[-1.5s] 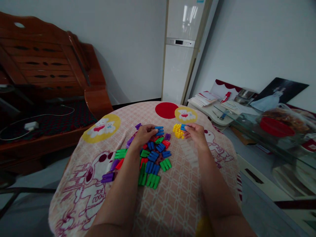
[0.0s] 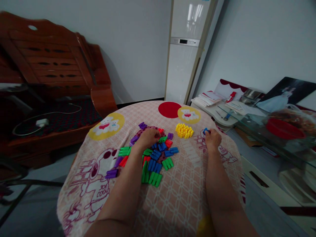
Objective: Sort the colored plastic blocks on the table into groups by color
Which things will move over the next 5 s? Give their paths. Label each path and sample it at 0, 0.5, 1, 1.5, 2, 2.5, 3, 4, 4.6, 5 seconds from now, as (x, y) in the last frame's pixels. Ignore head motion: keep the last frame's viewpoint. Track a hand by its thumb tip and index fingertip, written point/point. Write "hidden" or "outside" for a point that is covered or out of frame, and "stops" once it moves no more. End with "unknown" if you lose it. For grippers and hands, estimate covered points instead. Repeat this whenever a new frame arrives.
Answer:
blue plastic block: hidden hidden (171, 139) (216, 130) (210, 133) (209, 134) (209, 134) hidden hidden hidden
blue plastic block: hidden hidden hidden (156, 155) (156, 155) (156, 155) (157, 153) (205, 133) hidden hidden
left hand: (156, 141)/(161, 140) (162, 147)/(164, 142) (169, 137)/(171, 135) (162, 130)/(163, 128) (161, 130)/(162, 130) (152, 135)/(154, 136) (150, 131)/(151, 130) (139, 128)/(141, 126) (146, 137)/(148, 134) (145, 130)/(147, 126)
right hand: (207, 132)/(209, 131) (172, 136)/(171, 137) (174, 138)/(173, 140) (217, 131)/(216, 131) (212, 135)/(210, 135) (173, 138)/(172, 141) (157, 153)/(156, 151) (207, 132)/(207, 132) (185, 132)/(185, 133) (182, 133)/(182, 135)

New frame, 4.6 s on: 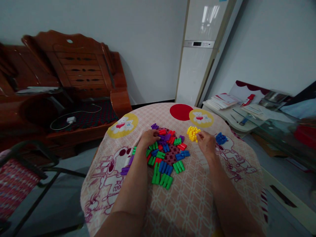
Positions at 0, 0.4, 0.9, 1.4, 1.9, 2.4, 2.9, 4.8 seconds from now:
purple plastic block: (155, 126) (155, 126) (185, 130) (215, 129) (190, 137) hidden hidden hidden
blue plastic block: (166, 147) (166, 147) (166, 147) (166, 147) (166, 147) (166, 147) (174, 142) hidden
left hand: (158, 138)/(159, 135) (157, 131)/(159, 127) (181, 135)/(185, 132) (181, 135)/(185, 133) (161, 129)/(162, 126) (161, 128)/(162, 126) (163, 128)/(162, 126) (159, 127)/(160, 125)
right hand: (197, 135)/(197, 136) (195, 136)/(194, 138) (189, 133)/(185, 132) (216, 131)/(216, 128) (195, 137)/(194, 134) (166, 153)/(166, 149) (175, 143)/(172, 140) (216, 128)/(217, 125)

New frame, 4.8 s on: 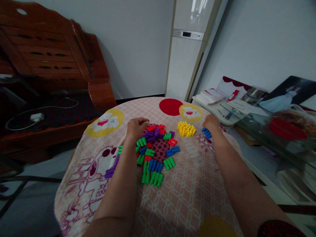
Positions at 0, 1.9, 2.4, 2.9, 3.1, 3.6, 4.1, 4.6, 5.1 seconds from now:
blue plastic block: (152, 165) (216, 138) (217, 136) (213, 132) hidden hidden hidden hidden hidden
blue plastic block: (176, 149) (176, 149) (176, 149) (176, 149) (176, 149) (176, 149) (187, 145) (197, 141) (208, 131)
blue plastic block: (170, 153) (170, 153) (170, 153) (170, 153) (170, 153) (170, 153) (171, 154) (178, 154) (178, 154)
right hand: (205, 122)/(206, 120) (219, 132)/(218, 136) (222, 137)/(219, 136) (217, 130)/(216, 131) (220, 130)/(216, 132) (172, 152)/(169, 150) (171, 157)/(169, 155) (197, 142)/(197, 140) (208, 134)/(209, 131)

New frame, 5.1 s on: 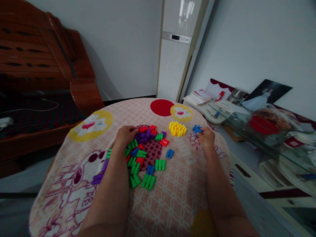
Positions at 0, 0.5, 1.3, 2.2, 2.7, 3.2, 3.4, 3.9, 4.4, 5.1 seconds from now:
blue plastic block: (170, 153) (170, 153) (170, 154) (198, 135) hidden hidden hidden hidden hidden hidden
left hand: (137, 131)/(137, 131) (137, 131)/(138, 130) (137, 131)/(137, 130) (137, 131)/(137, 129) (130, 130)/(135, 128) stops
right hand: (198, 133)/(199, 130) (196, 129)/(196, 130) (171, 154)/(170, 150) (198, 134)/(199, 135) (166, 141)/(165, 142) (138, 157)/(136, 158) (144, 151)/(140, 150) unknown

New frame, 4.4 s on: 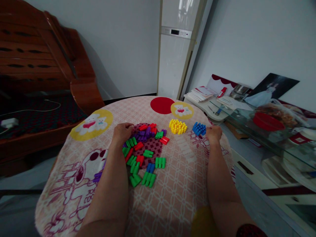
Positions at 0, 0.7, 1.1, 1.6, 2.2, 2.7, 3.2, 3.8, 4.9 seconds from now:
blue plastic block: (151, 168) (151, 168) (169, 141) (187, 142) (204, 133) hidden hidden hidden hidden
left hand: (132, 127)/(133, 126) (131, 127)/(132, 126) (131, 126)/(132, 125) (130, 126)/(132, 125) (131, 126)/(132, 126) (173, 128)/(175, 125) (134, 136)/(136, 133) (153, 139)/(154, 133) (155, 145)/(156, 143)
right hand: (209, 128)/(208, 130) (148, 176)/(151, 169) (168, 140)/(166, 137) (184, 139)/(183, 140) (206, 134)/(203, 133) (180, 145)/(180, 147) (177, 145)/(176, 147) (177, 146)/(176, 147) (214, 139)/(218, 136)

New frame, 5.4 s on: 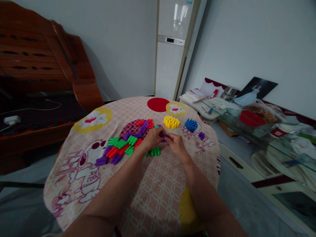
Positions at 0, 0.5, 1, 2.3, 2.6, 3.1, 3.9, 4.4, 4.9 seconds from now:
purple plastic block: (164, 136) (203, 134) (202, 135) (202, 137) (202, 137) hidden hidden hidden hidden
purple plastic block: hidden hidden hidden (162, 143) (164, 138) (195, 132) (201, 137) hidden hidden
purple plastic block: hidden hidden hidden hidden hidden (152, 136) (154, 132) (161, 134) (207, 138)
left hand: (163, 139)/(165, 136) (160, 133)/(162, 130) (137, 127)/(139, 122) (155, 137)/(160, 134) (152, 140)/(156, 138) (152, 140)/(156, 137) (157, 136)/(159, 133) (162, 137)/(161, 133) (155, 131)/(156, 130)
right hand: (164, 139)/(161, 137) (202, 135)/(203, 136) (201, 134)/(204, 137) (162, 147)/(160, 141) (165, 139)/(163, 141) (195, 134)/(196, 133) (185, 132)/(184, 133) (163, 138)/(162, 138) (212, 136)/(211, 136)

